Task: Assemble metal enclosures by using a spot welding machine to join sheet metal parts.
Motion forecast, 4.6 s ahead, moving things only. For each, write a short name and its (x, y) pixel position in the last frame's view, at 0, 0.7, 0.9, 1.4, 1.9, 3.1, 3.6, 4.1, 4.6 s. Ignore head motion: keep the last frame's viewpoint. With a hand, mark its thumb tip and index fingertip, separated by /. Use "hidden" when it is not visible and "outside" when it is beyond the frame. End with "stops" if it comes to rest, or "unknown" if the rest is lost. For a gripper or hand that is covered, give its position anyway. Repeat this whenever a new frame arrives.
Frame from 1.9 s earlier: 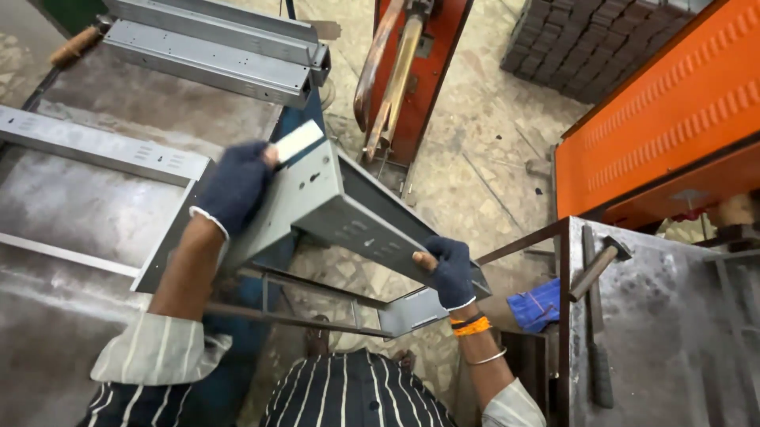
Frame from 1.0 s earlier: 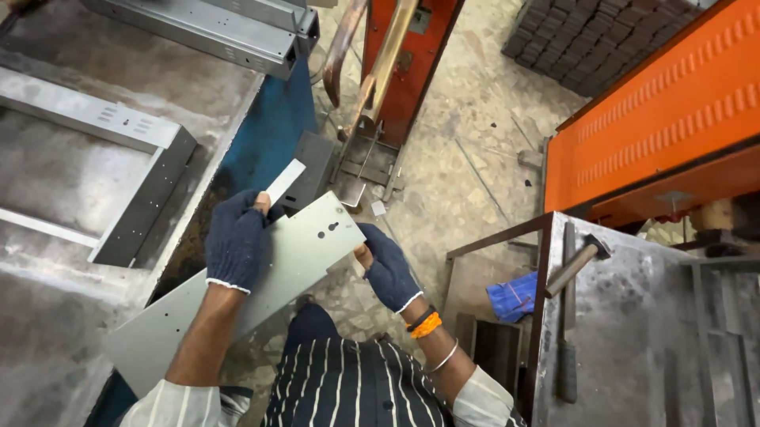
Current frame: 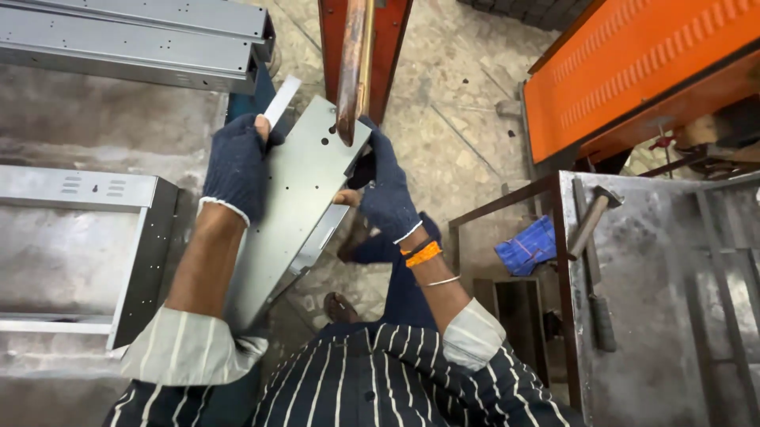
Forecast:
grey sheet metal enclosure frame: (291, 213) (284, 228) (283, 237) (294, 228) (298, 226) (303, 230) (294, 239) (294, 236) (293, 247)
small flat metal strip: (280, 103) (297, 171) (313, 209) (391, 165) (377, 148) (361, 146) (354, 153) (354, 158) (359, 156)
left hand: (263, 118)/(276, 137) (289, 182)/(296, 178) (301, 210)/(303, 196) (315, 166)/(294, 127) (314, 165)/(289, 131) (314, 162)/(293, 137) (305, 166)/(293, 143) (307, 167)/(292, 144) (307, 178)/(293, 156)
right hand: (330, 199)/(362, 122) (330, 198)/(371, 148) (310, 216)/(326, 185) (397, 174)/(394, 159) (380, 149)/(375, 138) (332, 178)/(359, 130) (329, 185)/(352, 136) (327, 186)/(353, 138) (342, 189)/(349, 147)

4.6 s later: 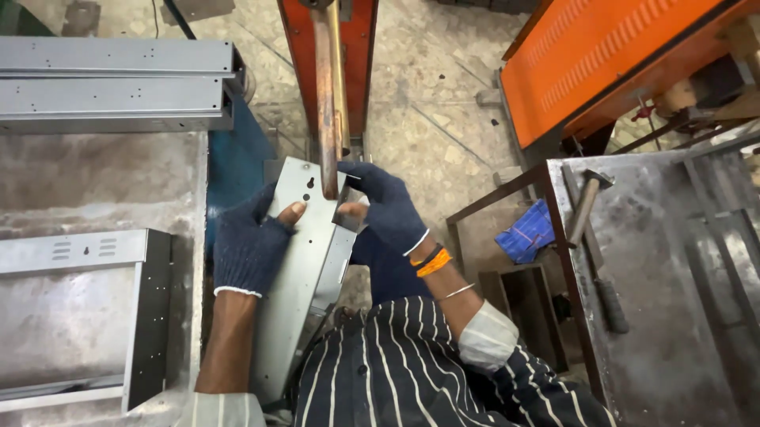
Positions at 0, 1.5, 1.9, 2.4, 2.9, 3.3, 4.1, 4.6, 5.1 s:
grey sheet metal enclosure frame: (299, 275) (300, 269) (292, 269) (289, 272) (288, 270) (287, 263) (275, 259) (254, 251) (247, 259)
small flat metal strip: (351, 177) (357, 172) (350, 181) (352, 186) (351, 185) (350, 182) (356, 184) (355, 207) (369, 207)
left hand: (303, 206)/(286, 186) (310, 204)/(286, 180) (305, 204)/(287, 177) (307, 206)/(286, 180) (306, 206)/(277, 177) (303, 200)/(276, 175) (306, 187)/(290, 164) (294, 172)/(275, 156) (298, 183)/(282, 178)
right hand: (339, 211)/(340, 169) (352, 175)/(349, 168) (343, 217)/(342, 165) (329, 207)/(345, 168) (328, 212)/(345, 168) (320, 212)/(343, 163) (334, 196)/(353, 161) (317, 224)/(349, 177) (340, 237)/(327, 211)

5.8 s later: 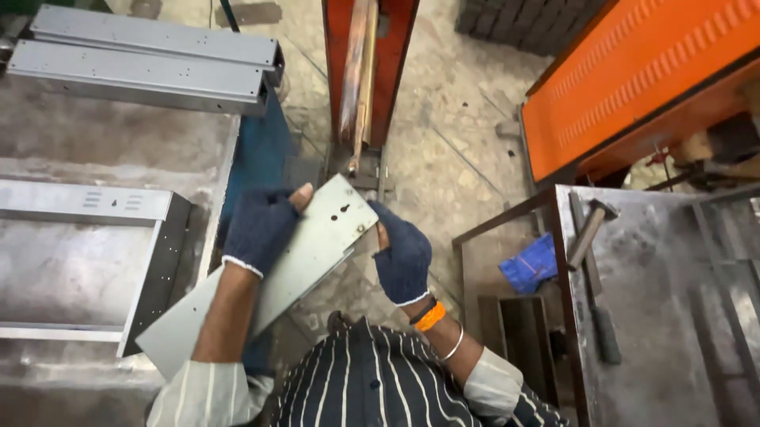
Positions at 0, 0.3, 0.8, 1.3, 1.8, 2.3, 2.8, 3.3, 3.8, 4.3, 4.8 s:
grey sheet metal enclosure frame: (273, 273) (288, 299) (370, 314) (405, 260) (540, 332) (713, 320) outside outside outside stops
grey sheet metal enclosure frame: (83, 267) (83, 267) (83, 267) (83, 267) (83, 267) (83, 267) (83, 267) (83, 267) (83, 267) (83, 267) (67, 276)
small flat metal strip: (396, 203) (404, 204) (448, 250) (528, 219) (507, 157) (588, 269) (625, 299) (619, 256) (527, 219) (299, 219) (168, 253)
left hand: (309, 190)/(294, 213) (331, 217)/(329, 207) (433, 268)/(434, 252) (528, 239)/(504, 251) (524, 169)/(528, 164) (598, 280)/(587, 286) (638, 310)/(613, 321) (629, 270)/(608, 279) (543, 231)/(529, 238) (316, 221)/(301, 239) (179, 258)/(162, 262)
right hand: (380, 223)/(374, 204) (422, 211)/(424, 204) (465, 249)/(463, 242) (488, 333)/(493, 318) (566, 317)/(604, 324) outside outside outside (629, 203)/(640, 194) (444, 233)/(447, 230) (376, 270)/(376, 259)

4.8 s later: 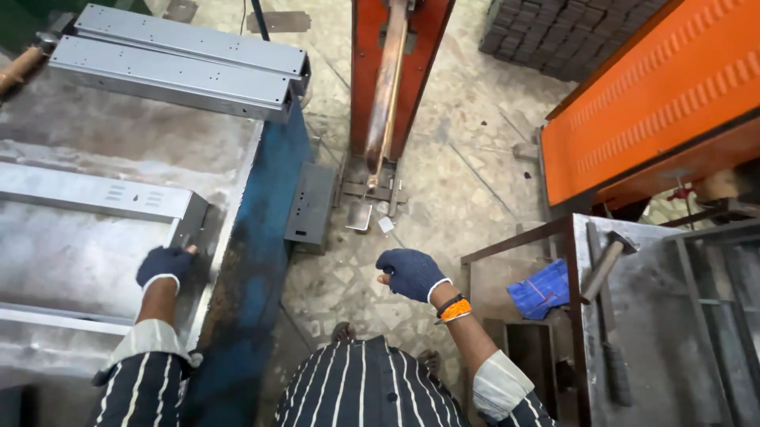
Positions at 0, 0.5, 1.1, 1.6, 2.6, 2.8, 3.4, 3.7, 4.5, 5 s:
grey sheet metal enclosure frame: (89, 255) (144, 233) (307, 260) (585, 294) (693, 281) (702, 285) (742, 292) outside (746, 286) (746, 285)
small flat metal strip: (185, 242) hidden hidden (483, 237) (562, 246) (575, 255) (625, 275) (635, 274) stops
wooden-handled hammer: (604, 263) (604, 263) (604, 263) (604, 263) (612, 238) (672, 253) (724, 325) (708, 317) (688, 336) (708, 342)
left hand: (194, 248)/(178, 250) (261, 232)/(254, 230) (448, 276)/(440, 277) (489, 245)/(470, 260) (573, 250)/(541, 261) (585, 261)/(553, 268) (633, 285)/(595, 281) (640, 284)/(600, 276) (641, 290)/(604, 279) (643, 290)/(606, 278)
right hand: (381, 279)/(383, 268) (381, 276)/(384, 265) (439, 249)/(423, 243) (515, 255)/(499, 237) (589, 255)/(607, 256) (651, 281)/(643, 276) (705, 334)/(707, 309) (697, 330)/(686, 308) (686, 348)/(677, 325) (704, 350)/(686, 334)

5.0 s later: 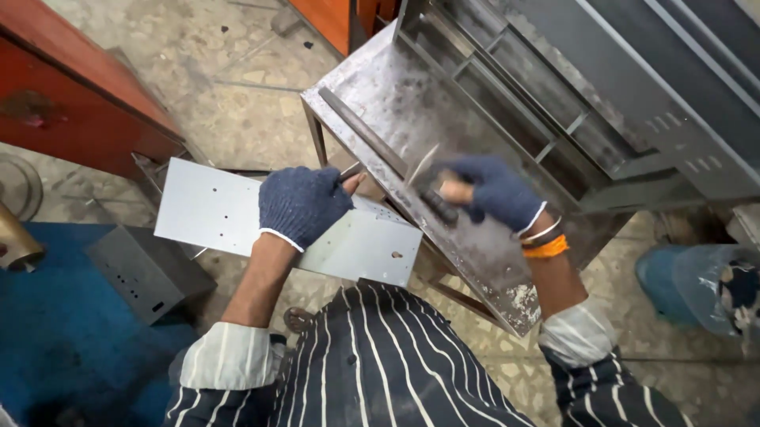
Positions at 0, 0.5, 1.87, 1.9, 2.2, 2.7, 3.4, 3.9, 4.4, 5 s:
grey sheet metal enclosure frame: (285, 223) (285, 217) (265, 220) (262, 220) (252, 218) (254, 221) (223, 304) (202, 338) outside outside
small flat metal strip: (350, 171) (351, 173) (331, 170) (329, 170) (328, 172) (330, 179) (225, 217) (134, 274) outside outside
wooden-handled hammer: (439, 180) (415, 200) (409, 188) (409, 192) (391, 210) (409, 197) (355, 94) (374, 119) stops
left hand: (359, 179)/(330, 191) (359, 184)/(331, 191) (336, 181)/(311, 191) (333, 180)/(310, 190) (330, 183)/(307, 193) (331, 189)/(309, 195) (240, 215)/(232, 235) (144, 273)/(173, 298) outside outside
right hand: (443, 188)/(433, 174) (427, 208)/(416, 184) (412, 204)/(402, 183) (413, 206)/(402, 184) (401, 219)/(388, 190) (405, 226)/(394, 198) (367, 120)/(360, 89) (328, 174)/(328, 167) (171, 394)/(163, 380) outside

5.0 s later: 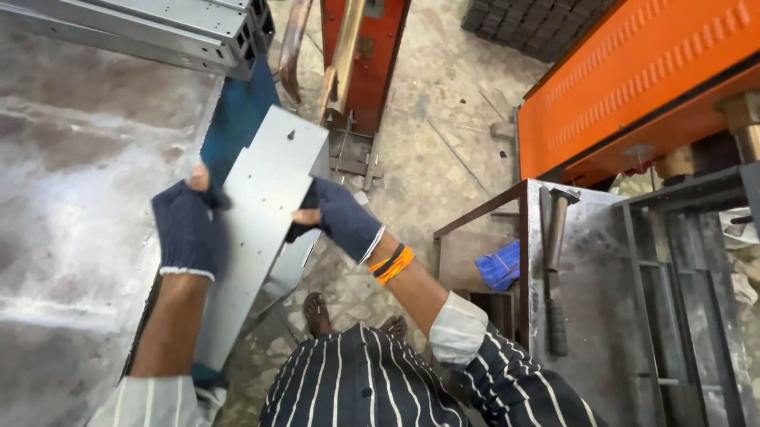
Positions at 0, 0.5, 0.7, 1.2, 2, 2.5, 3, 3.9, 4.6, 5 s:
grey sheet metal enclosure frame: (261, 237) (307, 214) (325, 218) (326, 209) (329, 210) (330, 212) (327, 211) (321, 206) stops
small flat metal strip: (190, 172) (266, 171) (279, 176) (290, 171) hidden hidden hidden hidden hidden hidden
left hand: (197, 168)/(219, 202) (267, 161)/(285, 189) (282, 165)/(298, 194) (292, 166)/(300, 193) (291, 113)/(295, 101) (310, 111)/(317, 102) (314, 105)/(320, 102) (315, 120)/(315, 101) (319, 121)/(323, 106) (316, 117)/(313, 81)
right hand: (294, 216)/(282, 192) (333, 180)/(325, 157) (336, 184)/(346, 162) (309, 202)/(342, 136) (304, 171)/(351, 117) (304, 162)/(348, 107) (303, 157)/(354, 109) (299, 157)/(346, 105) (297, 153)/(347, 100) (300, 160)/(343, 105)

